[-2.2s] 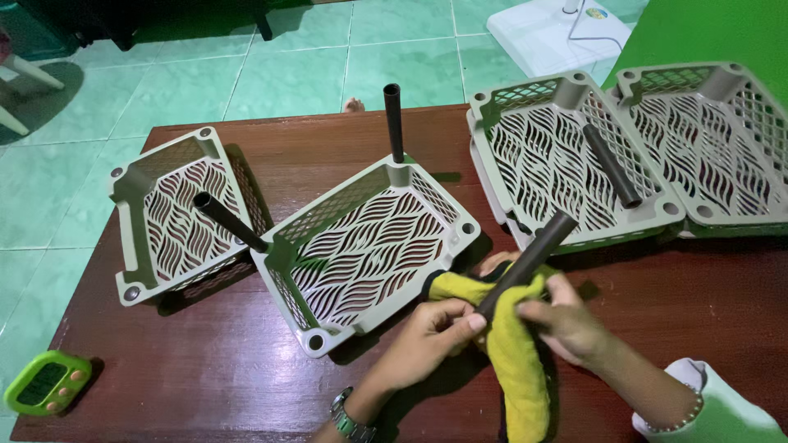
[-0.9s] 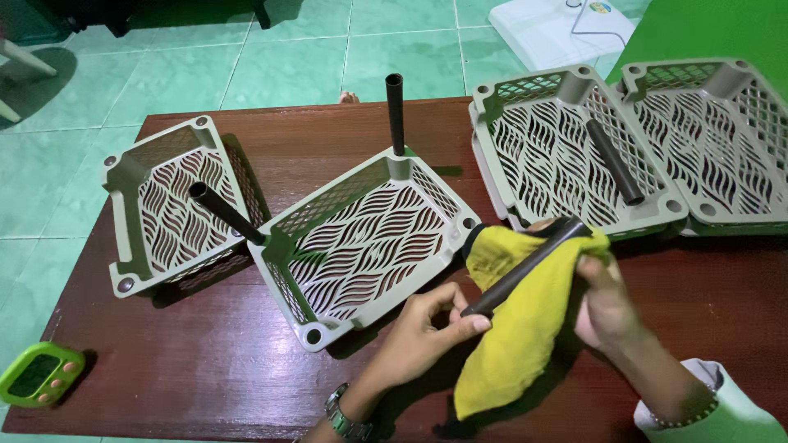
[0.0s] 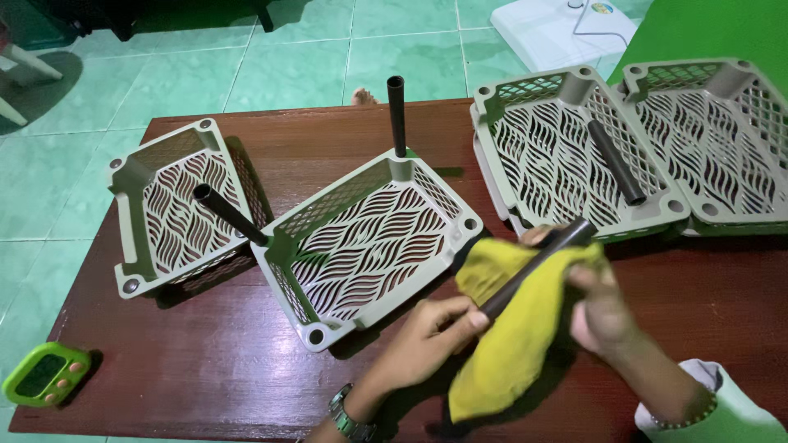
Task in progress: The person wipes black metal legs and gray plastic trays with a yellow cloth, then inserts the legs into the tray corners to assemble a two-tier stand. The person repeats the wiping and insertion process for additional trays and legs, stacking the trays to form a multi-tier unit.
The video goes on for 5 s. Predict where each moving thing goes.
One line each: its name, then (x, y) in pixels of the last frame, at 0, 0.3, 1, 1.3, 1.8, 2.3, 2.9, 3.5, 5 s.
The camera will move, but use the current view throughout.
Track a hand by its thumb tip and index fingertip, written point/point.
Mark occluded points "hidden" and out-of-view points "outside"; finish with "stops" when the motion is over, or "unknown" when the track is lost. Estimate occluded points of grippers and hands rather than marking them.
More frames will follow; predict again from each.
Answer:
yellow and gray cloth: (517, 326) (501, 363) (634, 312) (611, 346) (552, 339) stops
black metal leg: (533, 272) (533, 271) (517, 280) (493, 241) (514, 202) (482, 195) (485, 193) (480, 192) (478, 138)
black metal leg: (616, 162) (616, 162) (616, 162) (616, 162) (616, 162) (616, 162) (616, 162) (616, 162) (604, 146)
gray plastic tray with black legs: (367, 246) (367, 246) (367, 246) (367, 246) (365, 245) (364, 245) (364, 253) (363, 256) (376, 226)
left hand: (485, 319)/(473, 338) (478, 317)/(476, 329) (439, 280)/(448, 308) (429, 268)/(445, 279) (456, 289)/(454, 251) (432, 298)/(448, 250) (431, 306)/(454, 254) (435, 297)/(452, 253) (479, 305)/(463, 249)
right hand: (564, 269)/(542, 242) (495, 328)/(479, 293) (682, 306)/(660, 269) (599, 328)/(580, 248) (504, 218)/(513, 192) (473, 206)/(491, 179) (480, 204)/(478, 182) (469, 201)/(487, 167) (583, 175)/(596, 146)

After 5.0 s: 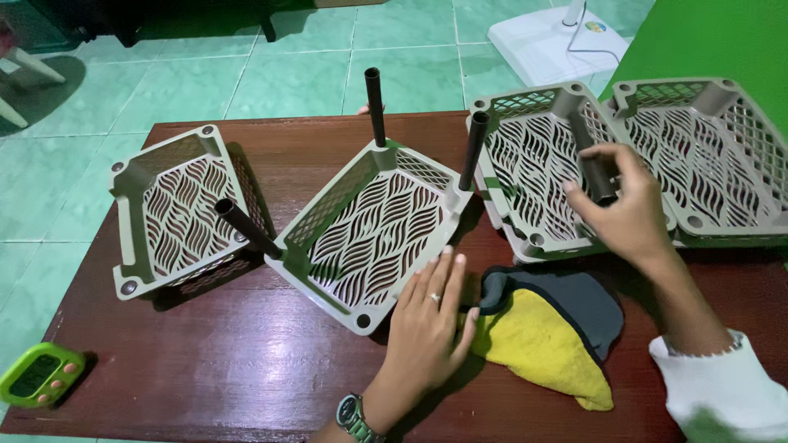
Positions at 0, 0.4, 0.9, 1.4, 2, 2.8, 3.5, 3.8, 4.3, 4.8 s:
yellow and gray cloth: (548, 332) (548, 332) (494, 318) (481, 294) (473, 306) (479, 312) (487, 300) (514, 289) (489, 304) (474, 319)
black metal leg: (592, 160) (479, 269) (445, 241) (469, 299) (479, 252) (502, 235) (486, 258) (506, 268) (500, 261) (505, 247)
left hand: (471, 312)/(457, 257) (448, 298)/(442, 267) (444, 299)/(435, 259) (472, 320)/(476, 277) (466, 305)/(473, 298) (466, 307)/(461, 295) (457, 308)/(448, 332) (473, 329)/(476, 342) (470, 320)/(458, 329) (470, 320)/(471, 311)
right hand: (573, 188)/(585, 160) (502, 320)/(494, 276) (506, 283)/(517, 244) (488, 277)/(496, 236) (515, 269)/(495, 238) (488, 285)/(482, 269) (506, 282)/(492, 270) (538, 253)/(520, 239) (549, 248)/(497, 233) (486, 304)/(481, 289)

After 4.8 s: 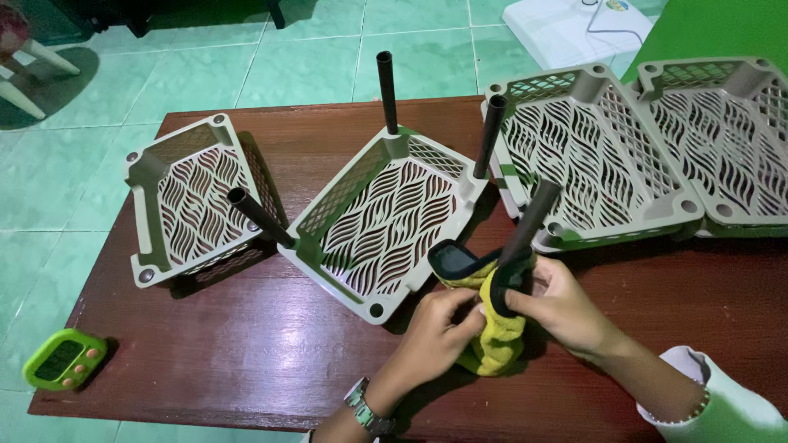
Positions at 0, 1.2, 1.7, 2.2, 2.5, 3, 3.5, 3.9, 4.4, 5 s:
yellow and gray cloth: (492, 310) (503, 301) (503, 305) (504, 308) (506, 304) (507, 308) (505, 321) (500, 332) (503, 335) (508, 327)
left hand: (485, 311)/(486, 301) (482, 296)/(483, 312) (485, 300)/(488, 306) (483, 299)/(480, 315) (488, 303)/(483, 309) (490, 310)/(486, 311) (490, 306)/(487, 305) (489, 303)/(488, 294) (496, 314)/(478, 310) (498, 322)/(482, 313)
right hand: (502, 294)/(496, 279) (518, 271)/(510, 259) (528, 274)/(521, 257) (536, 272)/(532, 252) (546, 265)/(546, 249) (533, 262)/(529, 257) (515, 277)/(509, 272) (506, 290)/(496, 281) (506, 292)/(494, 287) (513, 299)/(503, 287)

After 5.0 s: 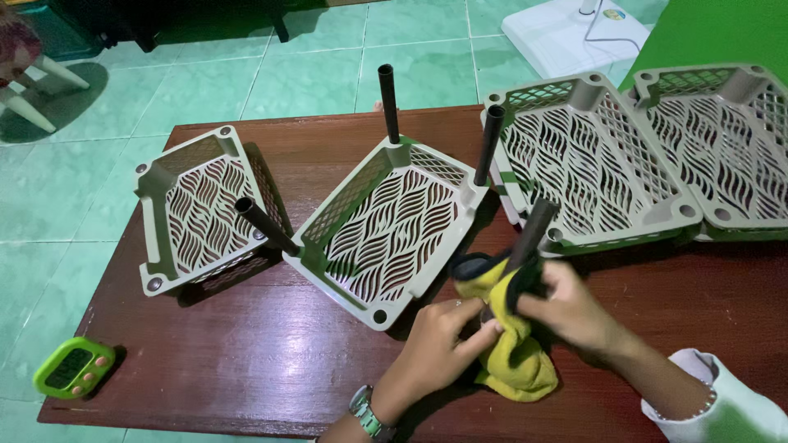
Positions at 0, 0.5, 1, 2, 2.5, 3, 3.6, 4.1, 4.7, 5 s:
yellow and gray cloth: (510, 332) (513, 334) (526, 313) (431, 342) (431, 342) (431, 342) (430, 341) (495, 344) (440, 311) (425, 301)
black metal leg: (521, 250) (503, 270) (313, 309) (371, 297) (365, 290) (408, 172) stops
gray plastic tray with black legs: (385, 230) (385, 230) (385, 230) (378, 224) (381, 222) (354, 160) stops
gray plastic tray: (202, 210) (202, 210) (202, 210) (202, 210) (202, 210) (202, 210) (198, 210) (302, 331) (443, 350) (440, 340)
left hand: (499, 327)/(484, 318) (485, 318)/(476, 284) (355, 308)/(344, 280) (383, 334)/(356, 291) (379, 335)/(360, 306) (374, 323)/(334, 280) (255, 278)/(205, 248) (437, 391)/(391, 329) (376, 324)/(356, 287) (353, 268)/(348, 240)
right hand: (514, 304)/(504, 292) (516, 307)/(504, 296) (563, 323)/(529, 269) (358, 325)/(357, 295) (348, 315)/(368, 288) (396, 181)/(406, 165) (464, 427)/(430, 381) (540, 366)/(509, 308) (447, 392)/(408, 333) (422, 353)/(402, 287)

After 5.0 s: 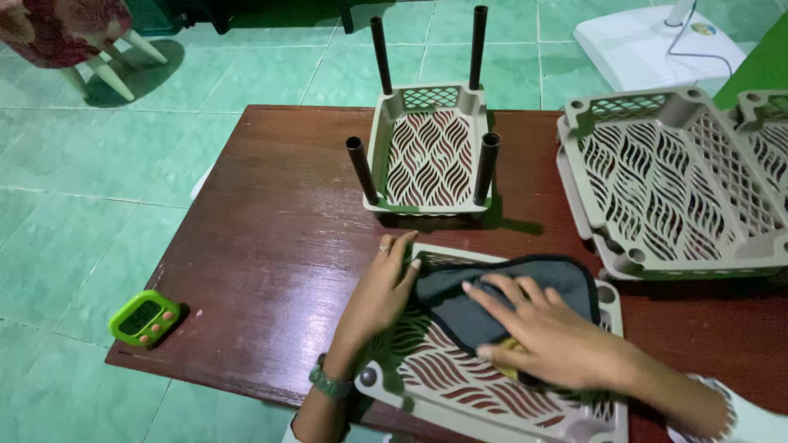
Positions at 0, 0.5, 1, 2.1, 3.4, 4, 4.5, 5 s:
yellow and gray cloth: (505, 302) (449, 360) (461, 338) (464, 310) (461, 290) (512, 391) (447, 307) (472, 316)
left hand: (417, 259)/(413, 231) (407, 250)/(416, 234) (407, 251)/(417, 237) (386, 236)/(420, 238) (412, 252)/(416, 236) stops
right hand: (481, 354)/(464, 285) (469, 416)/(413, 382) (463, 403)/(413, 388) (460, 354)/(425, 315) (467, 307)/(430, 296) (568, 436)/(501, 416) (448, 342)/(426, 304) (503, 369)/(445, 327)

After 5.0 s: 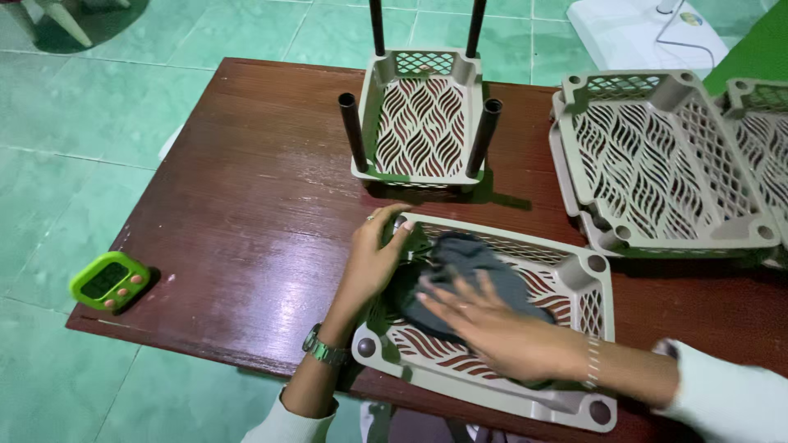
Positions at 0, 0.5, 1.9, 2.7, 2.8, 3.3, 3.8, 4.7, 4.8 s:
yellow and gray cloth: (465, 285) (443, 345) (570, 282) (459, 294) (467, 319) (653, 248) (498, 243) (666, 235) (670, 249)
gray plastic tray: (489, 317) (488, 317) (487, 319) (490, 315) (484, 316) (469, 234) (482, 252) (477, 280) (480, 272)
left hand: (408, 223)/(406, 208) (403, 220)/(404, 205) (421, 228)/(409, 205) (418, 236)/(393, 207) (410, 238)/(385, 222) (394, 253)/(342, 226) (363, 283)/(340, 211) (367, 356)/(324, 287) (371, 354)/(327, 287)
right hand: (487, 339)/(433, 298) (439, 383)/(387, 340) (562, 329)/(557, 294) (451, 315)/(432, 283) (469, 330)/(456, 307) (641, 255)/(645, 193) (452, 258)/(458, 241) (655, 193)/(665, 185) (613, 209)/(620, 204)

